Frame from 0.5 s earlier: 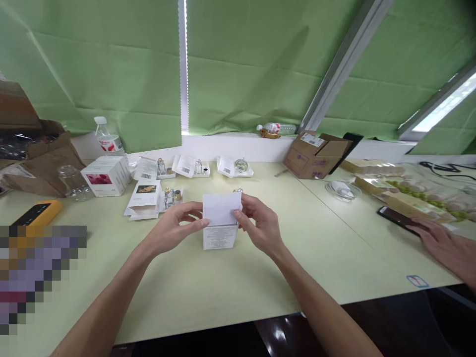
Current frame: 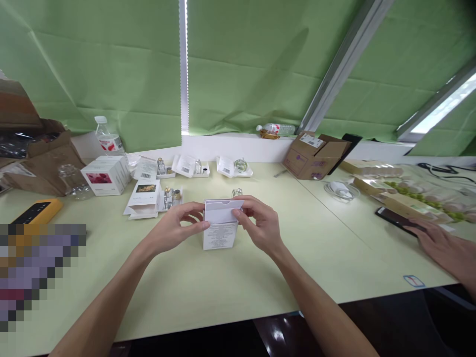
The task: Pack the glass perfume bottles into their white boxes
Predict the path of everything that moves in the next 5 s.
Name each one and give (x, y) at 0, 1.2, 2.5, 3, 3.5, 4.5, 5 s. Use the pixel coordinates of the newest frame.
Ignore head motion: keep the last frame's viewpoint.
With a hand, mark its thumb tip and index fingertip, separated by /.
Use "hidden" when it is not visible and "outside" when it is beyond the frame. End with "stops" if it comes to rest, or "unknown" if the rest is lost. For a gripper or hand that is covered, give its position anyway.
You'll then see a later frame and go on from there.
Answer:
white perfume box: (221, 224) (216, 218) stops
left hand: (211, 223)/(216, 211) (208, 219)/(208, 205) (207, 217)/(208, 205) (206, 218)/(208, 205) (208, 222)/(209, 206) (205, 215)/(208, 200) (206, 217)/(204, 208)
right hand: (237, 212)/(232, 210) (233, 219)/(224, 216) (232, 219)/(222, 214) (230, 221)/(220, 216) (227, 222)/(219, 218) (226, 219)/(224, 202) (227, 216)/(226, 202)

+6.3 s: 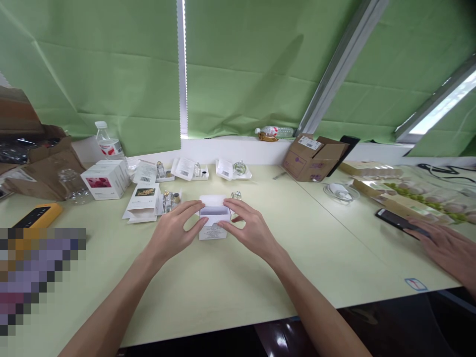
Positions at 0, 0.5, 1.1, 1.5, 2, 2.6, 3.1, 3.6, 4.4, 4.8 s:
white perfume box: (213, 218) (214, 218) (213, 216) (213, 218) (214, 219) (213, 224) (206, 223) (207, 221) (201, 219) (199, 219)
small silver spray pump: hidden hidden hidden hidden (246, 214) (246, 214) (247, 213) (236, 219) (229, 223) (227, 222)
left hand: (204, 221)/(208, 207) (205, 222)/(207, 206) (208, 226)/(205, 204) (207, 224)/(202, 216) (209, 226)/(195, 193) (207, 224)/(208, 216) (198, 222)/(193, 207) (216, 239)/(220, 223) (214, 238)/(219, 232) (213, 238)/(219, 233)
right hand: (221, 224)/(220, 204) (222, 224)/(221, 202) (221, 226)/(229, 192) (254, 197)/(247, 187) (252, 197)/(247, 189) (250, 200)/(245, 194) (244, 216)/(246, 214) (235, 223)/(231, 222) (232, 228)/(229, 233) (231, 226)/(224, 220)

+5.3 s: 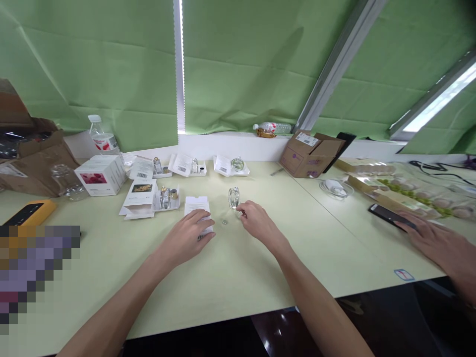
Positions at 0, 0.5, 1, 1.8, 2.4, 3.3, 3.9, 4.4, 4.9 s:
round glass perfume bottle: (234, 197) (234, 197) (233, 199) (216, 214) (217, 220) stops
small silver spray pump: (224, 220) (224, 220) (224, 220) (224, 220) (224, 220) (224, 220) (226, 265) (226, 211) (218, 212)
small shiny bottle cap: (239, 213) (248, 208) hidden hidden hidden hidden (251, 210) hidden hidden
left hand: (212, 233)/(216, 227) (212, 233)/(215, 227) (212, 232)/(212, 231) (208, 224)/(212, 211) (210, 226)/(214, 216) stops
right hand: (245, 215)/(236, 211) (242, 208)/(240, 209) (229, 207)/(228, 202) (224, 218)/(217, 222) (225, 230)/(234, 231) (231, 230)/(234, 231) (230, 272)/(226, 270) (227, 214)/(225, 211) (221, 214)/(217, 211)

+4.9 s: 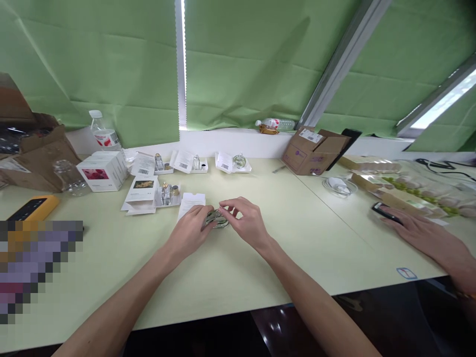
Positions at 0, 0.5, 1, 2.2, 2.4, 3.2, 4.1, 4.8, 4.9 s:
right hand: (222, 211)/(219, 208) (222, 210)/(221, 216) (223, 210)/(220, 214) (224, 210)/(222, 215) (224, 210)/(224, 216) (226, 210)/(226, 219) (224, 210)/(224, 218) stops

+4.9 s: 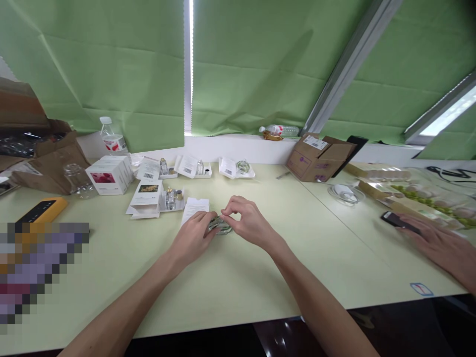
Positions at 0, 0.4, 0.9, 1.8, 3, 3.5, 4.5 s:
right hand: (224, 215)/(227, 222) (225, 217)/(227, 224) (225, 216)/(227, 222) (230, 217)/(227, 225) (228, 219)/(219, 212) (224, 218)/(225, 220) (222, 218)/(228, 220)

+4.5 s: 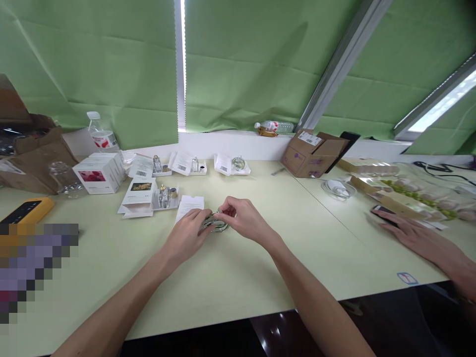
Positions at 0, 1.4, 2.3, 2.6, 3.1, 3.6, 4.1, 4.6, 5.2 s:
right hand: (217, 216)/(222, 217) (218, 215)/(218, 215) (217, 214)/(215, 214) (214, 214)/(222, 217) (218, 211)/(218, 217) (220, 201)/(220, 214) (220, 212)/(214, 213) (219, 213)/(221, 217) (219, 213)/(225, 218)

